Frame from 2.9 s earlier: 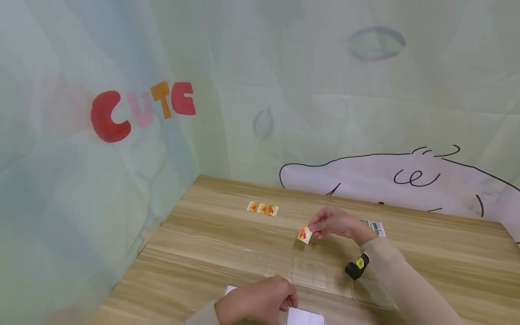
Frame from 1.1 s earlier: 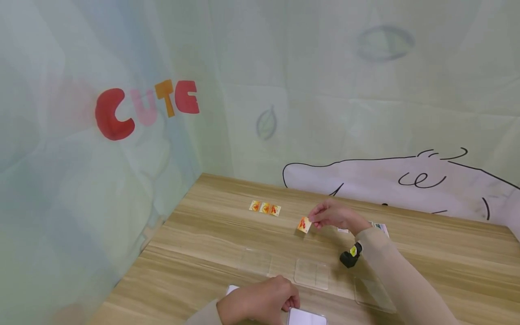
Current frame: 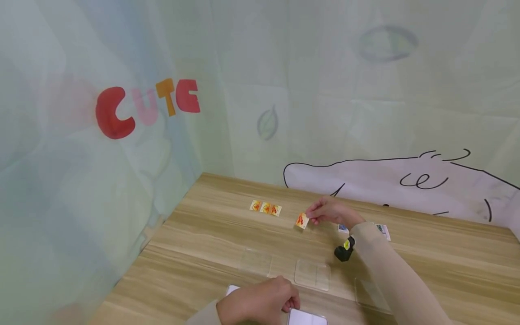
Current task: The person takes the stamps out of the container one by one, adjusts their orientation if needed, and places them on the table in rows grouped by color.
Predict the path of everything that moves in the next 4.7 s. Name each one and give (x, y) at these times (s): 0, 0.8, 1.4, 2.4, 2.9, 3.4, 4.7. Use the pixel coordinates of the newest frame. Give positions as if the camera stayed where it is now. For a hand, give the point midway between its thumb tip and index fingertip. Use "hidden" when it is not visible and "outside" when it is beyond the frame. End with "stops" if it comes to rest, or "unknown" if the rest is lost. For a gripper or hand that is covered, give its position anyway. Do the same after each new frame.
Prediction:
orange and yellow stamp: (301, 220) (297, 218) (296, 216) (288, 212) stops
right hand: (297, 215) (292, 213) (290, 210) (282, 208) (282, 209) (281, 208) (289, 205)

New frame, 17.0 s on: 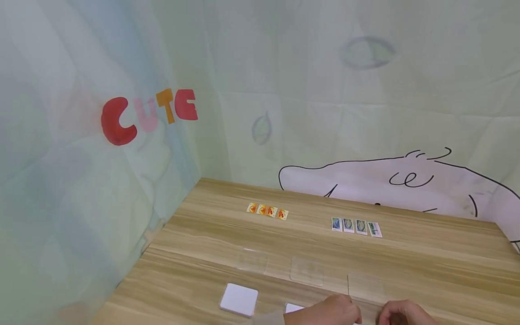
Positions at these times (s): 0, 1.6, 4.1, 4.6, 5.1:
blue and green landscape stamp: hidden (385, 322) (403, 286) (404, 279) (406, 273)
right hand: outside (379, 318) (399, 277) (399, 269) (402, 264)

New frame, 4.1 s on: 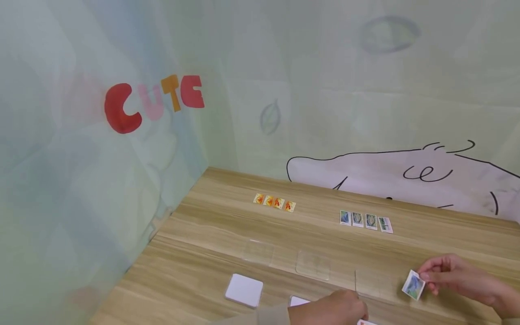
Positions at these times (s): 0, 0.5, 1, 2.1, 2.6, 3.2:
blue and green landscape stamp: (414, 285) (414, 278) (417, 272) (416, 262) (419, 257) (418, 249)
right hand: (410, 276) (410, 267) (413, 262) (412, 254) (415, 249) (414, 240)

